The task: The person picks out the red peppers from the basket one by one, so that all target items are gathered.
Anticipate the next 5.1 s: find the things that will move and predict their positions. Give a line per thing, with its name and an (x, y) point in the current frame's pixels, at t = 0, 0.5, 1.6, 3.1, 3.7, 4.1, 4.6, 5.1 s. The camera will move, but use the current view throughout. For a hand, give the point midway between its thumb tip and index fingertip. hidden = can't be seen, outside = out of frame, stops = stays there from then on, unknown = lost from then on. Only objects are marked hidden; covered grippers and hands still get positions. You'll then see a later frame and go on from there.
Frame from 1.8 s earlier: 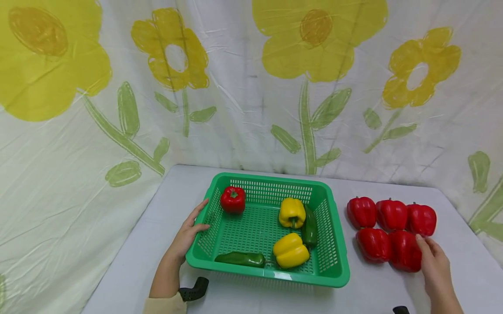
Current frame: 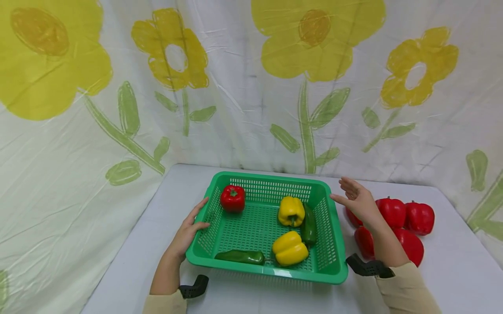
red bell pepper: (232, 199) (232, 199) (232, 199) (232, 199) (229, 199) (229, 199) (234, 196) (244, 197)
right hand: (336, 185) (313, 180) (262, 191) (233, 197) (228, 202) (226, 202) (232, 199) (241, 198)

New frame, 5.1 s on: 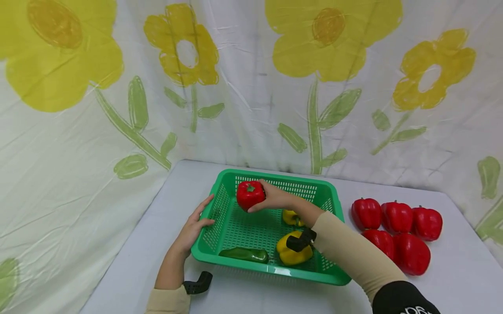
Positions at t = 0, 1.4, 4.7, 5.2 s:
red bell pepper: (251, 195) (299, 216) hidden hidden
right hand: (247, 197) (295, 214) unknown

